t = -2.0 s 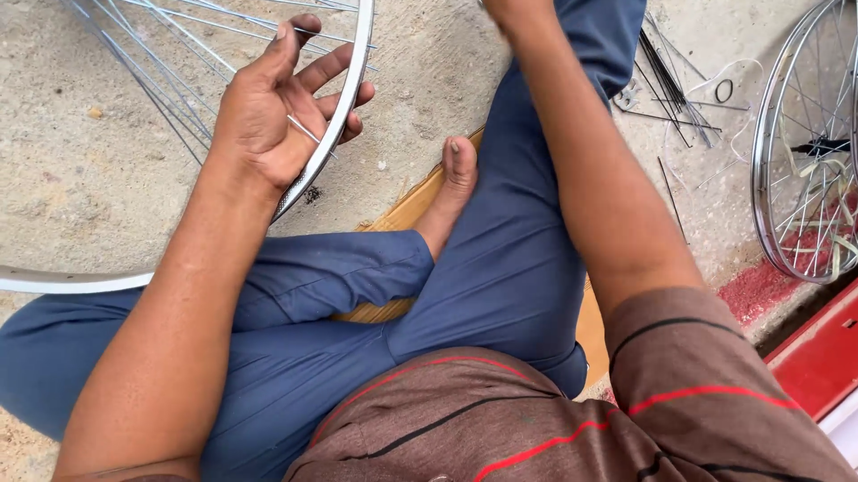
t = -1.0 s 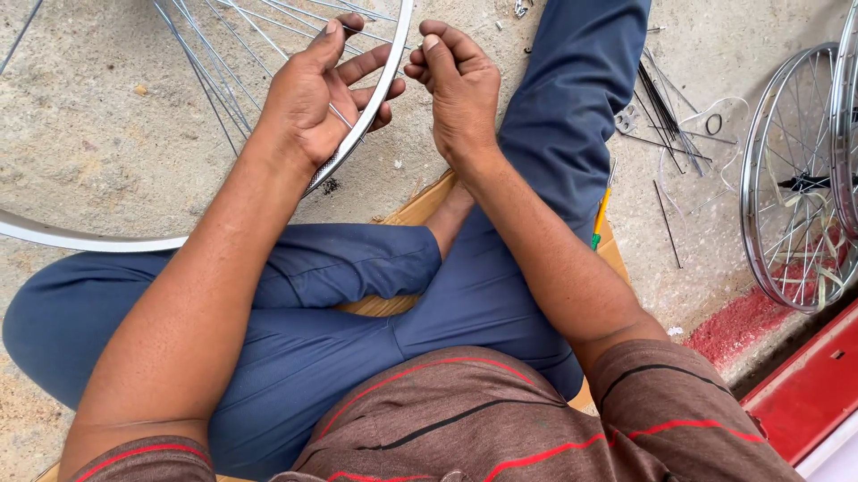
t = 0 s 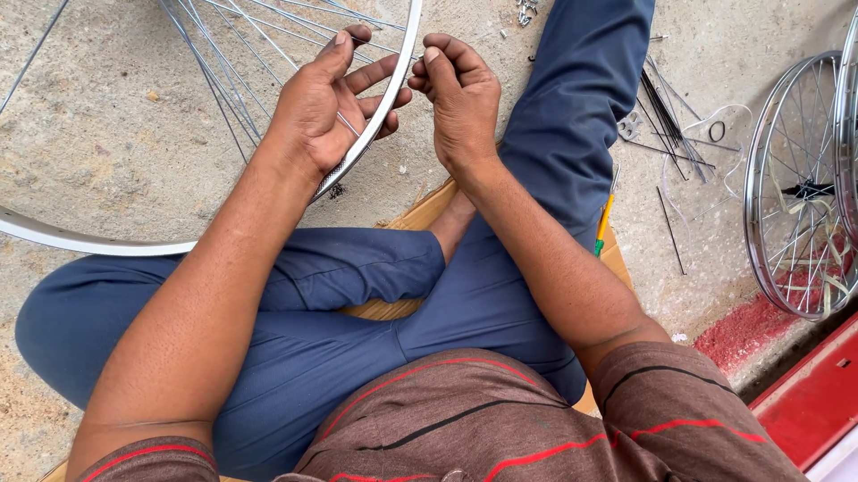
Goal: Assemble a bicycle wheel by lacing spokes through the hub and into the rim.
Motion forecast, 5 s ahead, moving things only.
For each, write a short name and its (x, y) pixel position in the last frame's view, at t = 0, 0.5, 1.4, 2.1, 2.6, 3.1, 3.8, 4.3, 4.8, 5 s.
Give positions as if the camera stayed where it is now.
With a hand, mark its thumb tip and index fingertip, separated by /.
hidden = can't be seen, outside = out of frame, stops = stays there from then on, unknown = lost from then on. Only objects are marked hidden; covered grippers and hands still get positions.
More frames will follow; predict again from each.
silver bicycle wheel, partly laced with spokes: (188, 80) (188, 76) (208, 55) (186, 51) (187, 67) (169, 77) (166, 82) (169, 82) (188, 86) (193, 85)
small silver spoke nipple: hidden hidden hidden hidden (445, 87) (381, 143) (371, 146) stops
left hand: (338, 35)/(366, 33) (338, 33)/(366, 31) (347, 29)/(371, 22) (344, 36)/(364, 21) (338, 30)/(361, 12) (345, 40)/(366, 20) (346, 54)/(368, 24) (341, 45)/(366, 30) (345, 37)/(370, 30) (344, 37)/(370, 32)

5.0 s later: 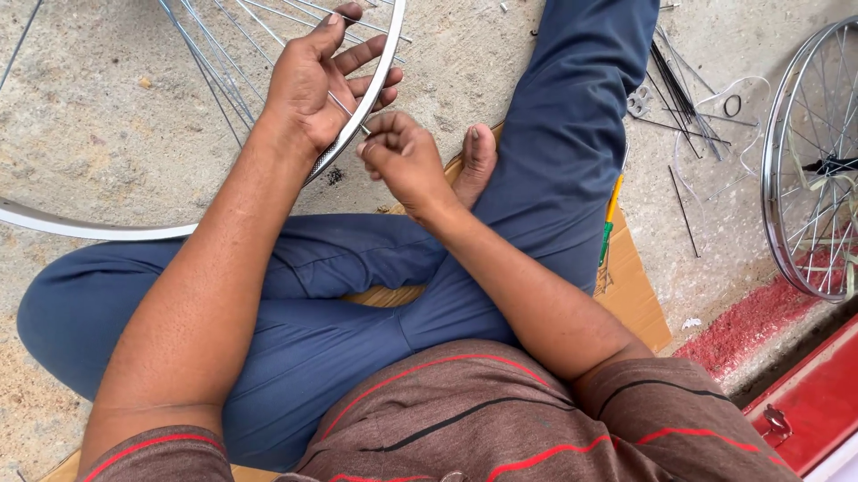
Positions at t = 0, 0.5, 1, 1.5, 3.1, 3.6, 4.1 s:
silver bicycle wheel, partly laced with spokes: (185, 67) (180, 65) (185, 45) (264, 26) outside (205, 28) (186, 39)
left hand: (331, 17)/(357, 13) (330, 14)/(355, 11) (385, 159)/(329, 105) (324, 204)/(325, 190) outside outside outside
right hand: (359, 154)/(359, 145) (366, 173)/(357, 166) (403, 126)/(397, 98) (420, 173)/(389, 174) unknown

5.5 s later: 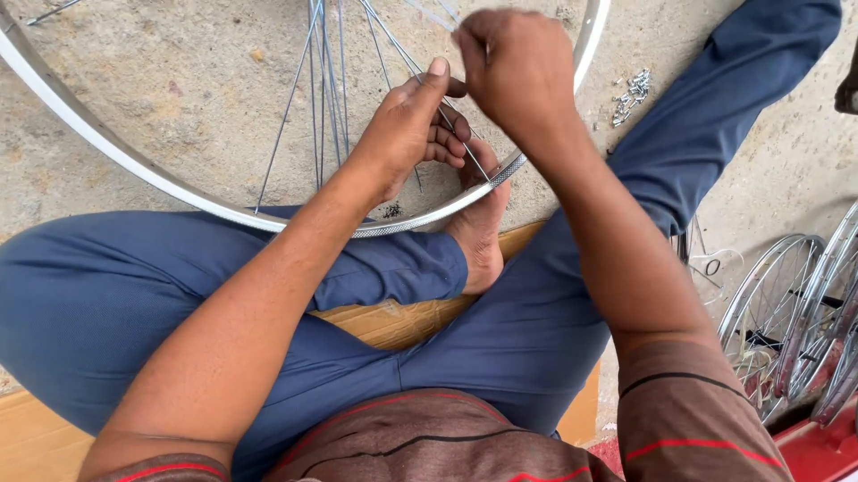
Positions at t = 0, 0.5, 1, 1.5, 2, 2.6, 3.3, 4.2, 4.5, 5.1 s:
silver bicycle wheel, partly laced with spokes: (308, 67) (340, 103) (364, 123) (330, 115) (334, 112) (336, 109) (335, 103) (336, 87) (341, 81) (369, 79)
left hand: (440, 63)/(464, 94) (471, 93)/(482, 84) (485, 107)/(494, 107) (478, 114)/(490, 115) (489, 127)/(488, 121) (482, 125)/(484, 123) (478, 127)/(487, 122) (485, 130)/(492, 123) (508, 156)/(509, 154) (508, 163)/(498, 170)
right hand: (464, 36)/(471, 41) (486, 210)/(496, 203) unknown

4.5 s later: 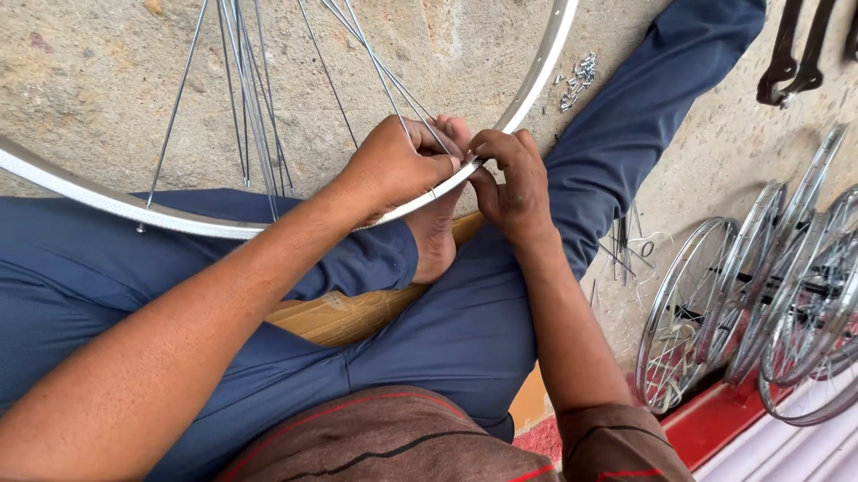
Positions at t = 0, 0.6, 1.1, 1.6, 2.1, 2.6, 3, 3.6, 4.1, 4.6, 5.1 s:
silver bicycle wheel, partly laced with spokes: (261, 74) (292, 76) (265, 60) (246, 84) (252, 67) (253, 63) (258, 55) (257, 46) (264, 42) (265, 35) outside
small silver spoke nipple: hidden hidden hidden (466, 199) (452, 164) hidden hidden hidden hidden hidden hidden
left hand: (452, 164)/(453, 161) (452, 172)/(441, 178) (391, 172)/(364, 164) (460, 109)/(446, 105) (441, 92)/(429, 97) (443, 96)/(433, 101) (450, 108)/(436, 101) (454, 143)/(451, 109) (458, 149)/(446, 140) (465, 146)/(434, 145) (454, 163)/(438, 177)
right hand: (459, 170)/(480, 149) (548, 121)/(574, 100) (564, 81)/(567, 79) (479, 193)/(477, 181) (458, 158)/(466, 158) (449, 157)/(465, 151) (453, 159)/(458, 149) (451, 158)/(456, 147) (461, 159)/(469, 149) (452, 165)/(459, 155) (518, 148)/(538, 111)

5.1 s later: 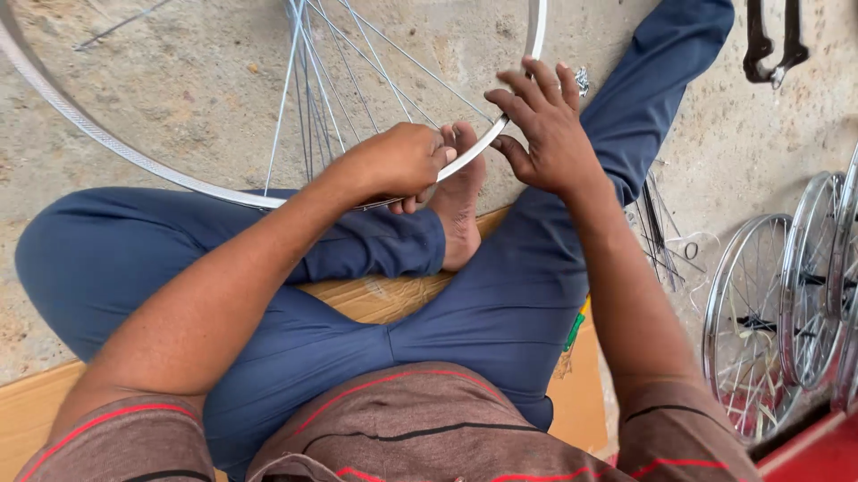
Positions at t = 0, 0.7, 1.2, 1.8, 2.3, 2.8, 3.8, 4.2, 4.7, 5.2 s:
silver bicycle wheel, partly laced with spokes: (288, 54) (332, 35) (325, 47) (309, 62) (324, 62) (315, 64) (325, 131) (311, 127) (323, 127) (318, 123)
left hand: (446, 152)/(439, 170) (403, 194)/(406, 192) (418, 201)/(407, 200) (383, 27)/(381, 33) (371, 33)/(374, 33) (375, 15)/(387, 29) (409, 131)/(417, 130) (422, 152)/(429, 156) (407, 131)/(414, 131) (405, 128)/(412, 130)
right hand: (500, 135)/(505, 98) (417, 218)/(433, 199) (419, 215)/(433, 198) (377, 133)/(374, 115) outside/(388, 11) (494, 97)/(490, 109) (581, 70)/(586, 72) (543, 108)/(545, 99) (455, 213)/(450, 170) (367, 277)/(358, 265)

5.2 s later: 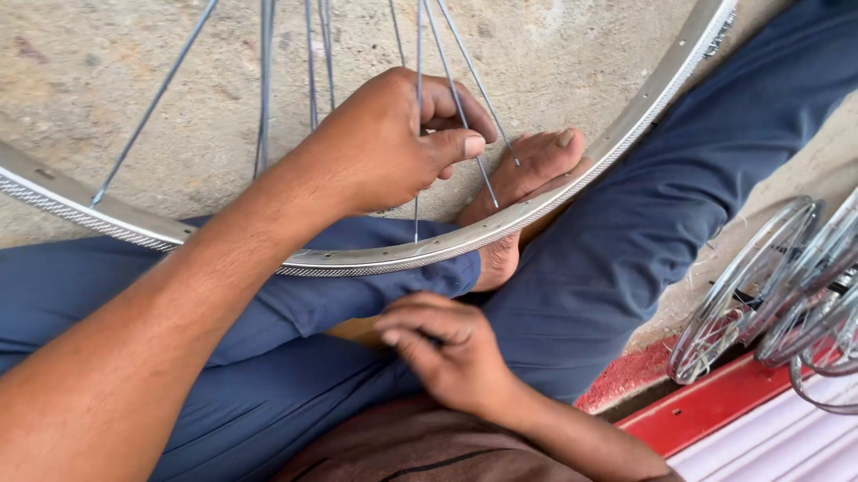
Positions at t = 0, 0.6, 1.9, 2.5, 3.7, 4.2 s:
silver bicycle wheel, partly laced with spokes: (335, 94) (347, 100) (352, 107) (352, 101) (356, 100) (384, 98)
left hand: (488, 148)/(495, 147) (471, 166)/(471, 164) (464, 181)/(481, 185) (482, 198)/(484, 205) (511, 220)/(488, 219) (520, 214)/(503, 223)
right hand: (379, 356)/(370, 343) (490, 241)/(501, 234) (493, 238)/(515, 238) (493, 240)/(511, 243) (539, 229)/(548, 214) unknown

